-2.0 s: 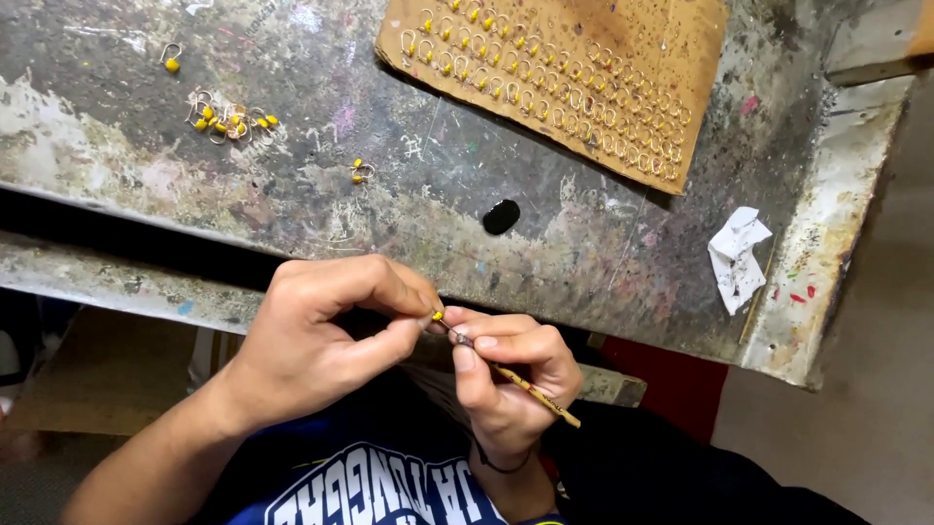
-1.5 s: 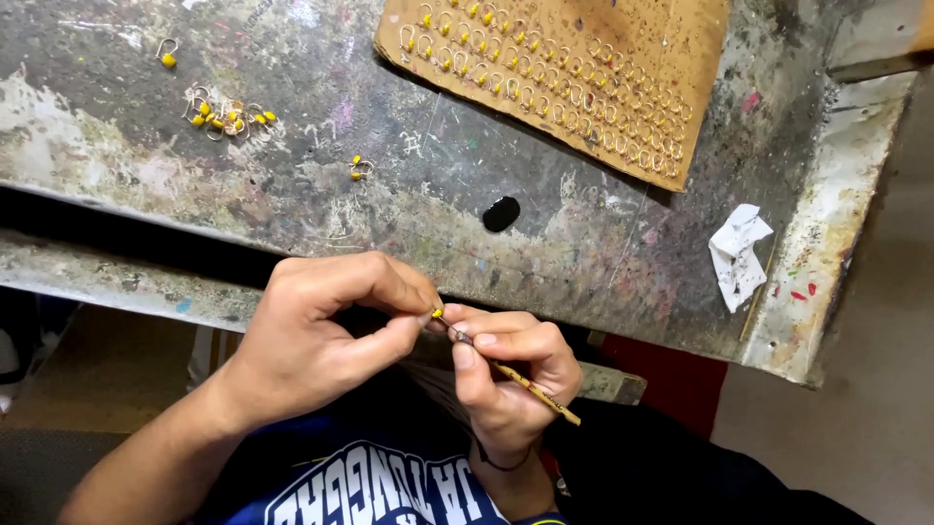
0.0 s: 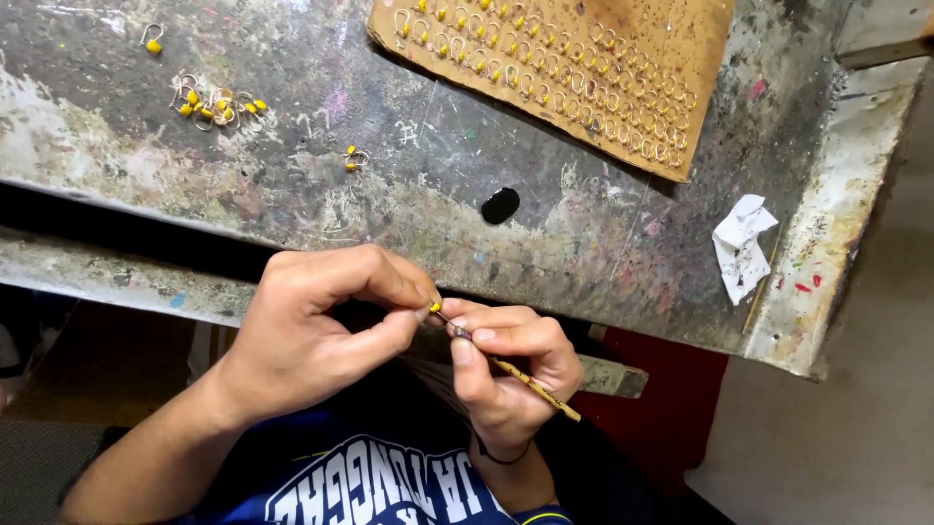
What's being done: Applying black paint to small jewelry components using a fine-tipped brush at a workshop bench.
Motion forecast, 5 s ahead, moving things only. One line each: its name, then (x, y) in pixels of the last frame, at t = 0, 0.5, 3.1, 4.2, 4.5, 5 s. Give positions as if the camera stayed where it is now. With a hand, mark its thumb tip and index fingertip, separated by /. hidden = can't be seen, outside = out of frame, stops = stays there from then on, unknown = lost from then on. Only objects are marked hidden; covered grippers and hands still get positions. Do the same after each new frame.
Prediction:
fine-tipped paintbrush: (512, 372) (513, 370) (700, 408) (646, 335) (605, 276) (601, 269)
yellow bead hook earring: (352, 166) (352, 166) hidden hidden hidden (419, 314)
left hand: (418, 309)/(416, 314) (418, 308)/(413, 315) (630, 35)/(587, 31) (350, 170)/(365, 184) (390, 321)/(412, 323) (409, 315)/(409, 328)
right hand: (459, 339)/(482, 345) (459, 338)/(483, 344) (671, 372)/(678, 372) (598, 300)/(615, 294) (562, 241)/(565, 245) (558, 237)/(563, 238)

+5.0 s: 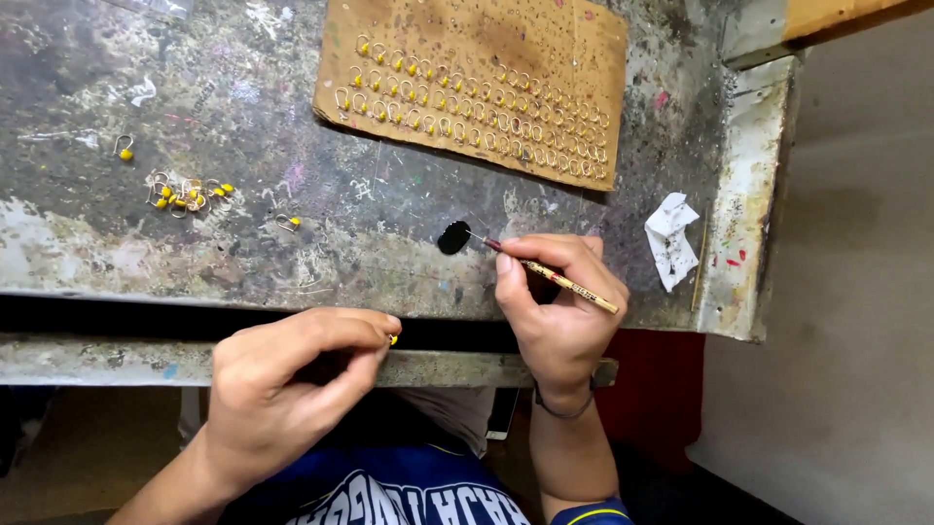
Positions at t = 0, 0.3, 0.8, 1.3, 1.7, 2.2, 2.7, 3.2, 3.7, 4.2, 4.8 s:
fine-tipped paintbrush: (546, 273) (556, 273) (492, 388) (490, 380) (489, 379) (487, 378) (486, 379) (486, 379) (484, 380) (572, 320) (543, 277)
yellow bead hook earring: (393, 338) (394, 331) (407, 332) (411, 329) (410, 329) (410, 328) (409, 328) (410, 329) (407, 331) (405, 336) (400, 339)
left hand: (383, 340)/(384, 352) (382, 335)/(378, 347) (394, 337)/(391, 347) (402, 333)/(395, 338) (396, 331)/(393, 341) (397, 331)/(394, 340) (395, 331)/(392, 340) (393, 331)/(392, 340) (393, 333)/(389, 342) stops
right hand: (505, 251)/(508, 251) (520, 253)/(521, 250) (441, 361)/(467, 366) (437, 352)/(460, 360) (436, 354)/(459, 359) (434, 350)/(458, 359) (433, 350)/(457, 359) (435, 351)/(458, 359) (431, 354)/(452, 360) (528, 288)/(530, 286) (499, 249)/(501, 252)

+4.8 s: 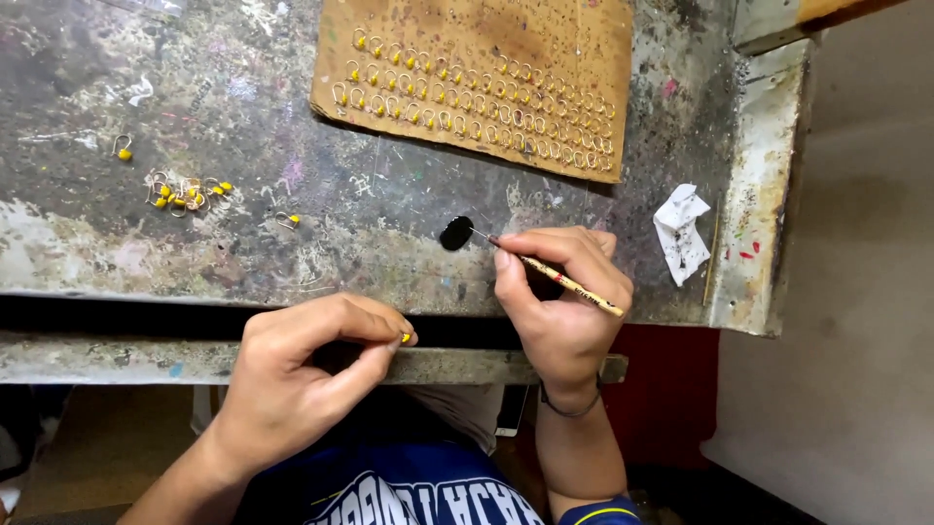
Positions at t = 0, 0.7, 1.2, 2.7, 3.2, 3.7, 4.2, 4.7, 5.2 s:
fine-tipped paintbrush: (549, 273) (498, 381) (495, 374) (492, 374) (571, 348) (544, 276) (575, 369) (491, 380) (490, 377)
right hand: (503, 245)/(505, 248) (441, 353)/(469, 360) (436, 348)/(460, 356) (434, 347)/(458, 354) (512, 314)/(529, 315) (502, 244)/(500, 246) (522, 334)/(538, 330) (436, 362)/(459, 364) (433, 359)/(456, 361)

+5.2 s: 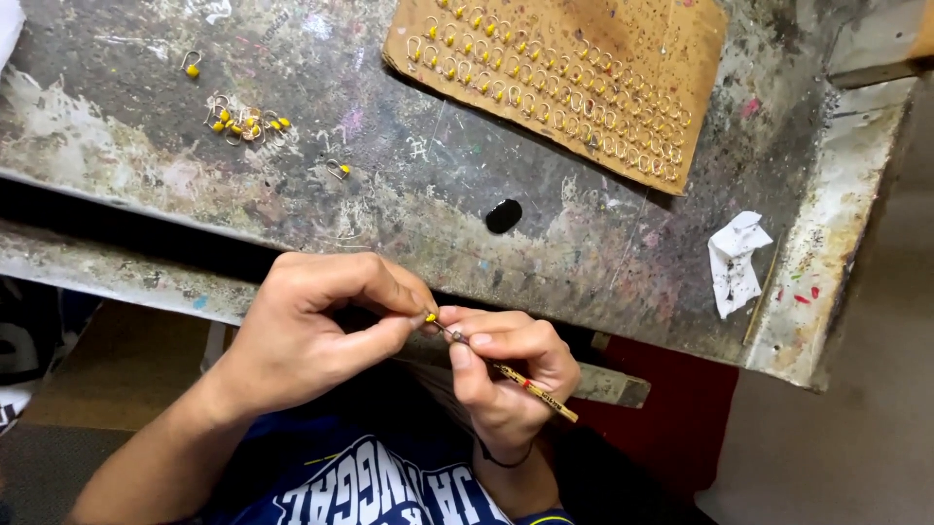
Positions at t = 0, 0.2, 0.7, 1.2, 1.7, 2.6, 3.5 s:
fine-tipped paintbrush: (511, 373) (510, 373) (510, 373) (509, 375) (507, 375) (507, 375) (763, 358)
right hand: (454, 343)/(478, 350) (455, 342)/(477, 349) (454, 340)/(478, 350) (455, 344)/(476, 350) (454, 344)/(474, 350) (451, 342)/(475, 348) (756, 300)/(761, 319)

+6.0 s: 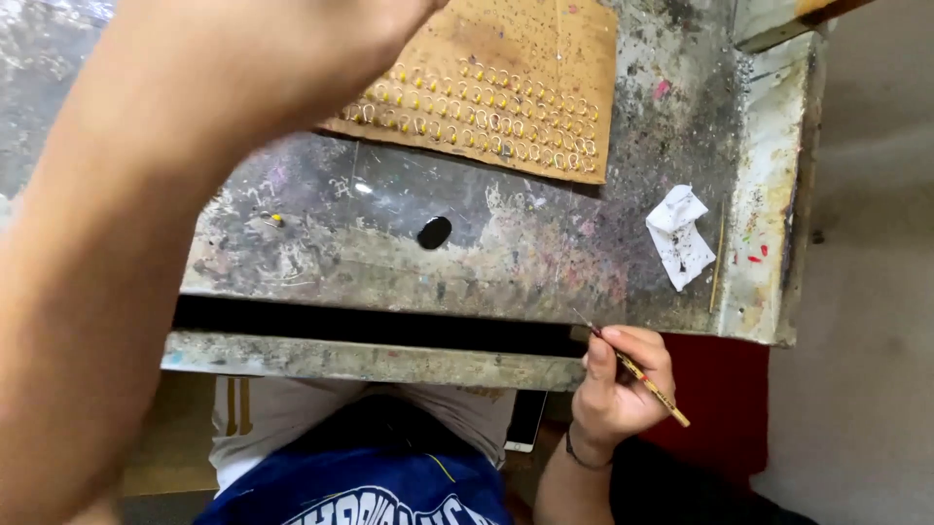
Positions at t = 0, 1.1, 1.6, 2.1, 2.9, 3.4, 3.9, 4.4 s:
fine-tipped paintbrush: (636, 372) (520, 273) (517, 272) (544, 309) (462, 383) (455, 379) stops
yellow bead hook earring: (274, 219) hidden (371, 339) (381, 326) stops
left hand: (223, 103)/(199, 106) (351, 360)/(368, 354) (353, 345)/(360, 350) (365, 331)/(363, 338) stops
right hand: (602, 338)/(611, 338) (485, 251)/(484, 253) (481, 251)/(482, 253) (512, 293)/(518, 289) (413, 351)/(438, 359) (408, 350)/(432, 358) stops

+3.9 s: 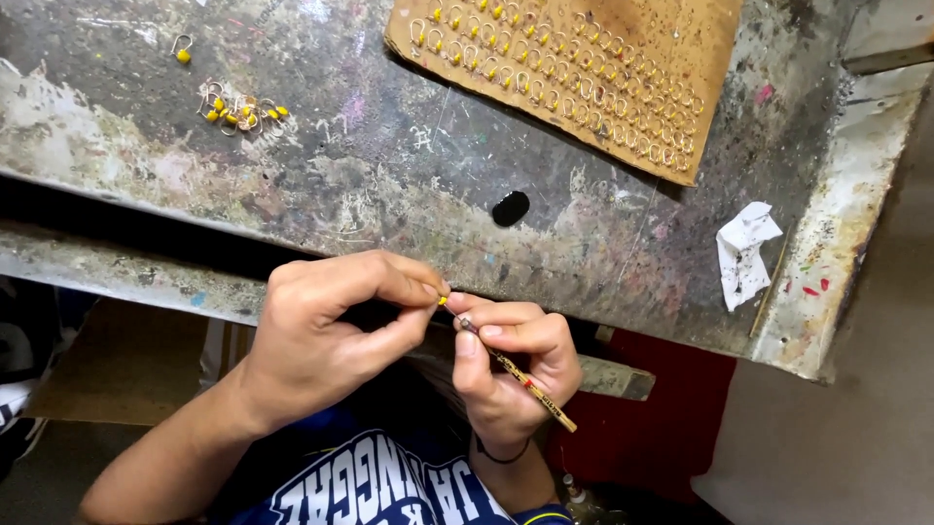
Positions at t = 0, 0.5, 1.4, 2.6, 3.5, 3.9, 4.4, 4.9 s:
fine-tipped paintbrush: (512, 369) (512, 370) (598, 369) (530, 375) (514, 367) stops
right hand: (465, 329)/(490, 343) (464, 331)/(488, 343) (544, 312)/(562, 318) (479, 335)/(506, 346) (463, 332)/(488, 342) stops

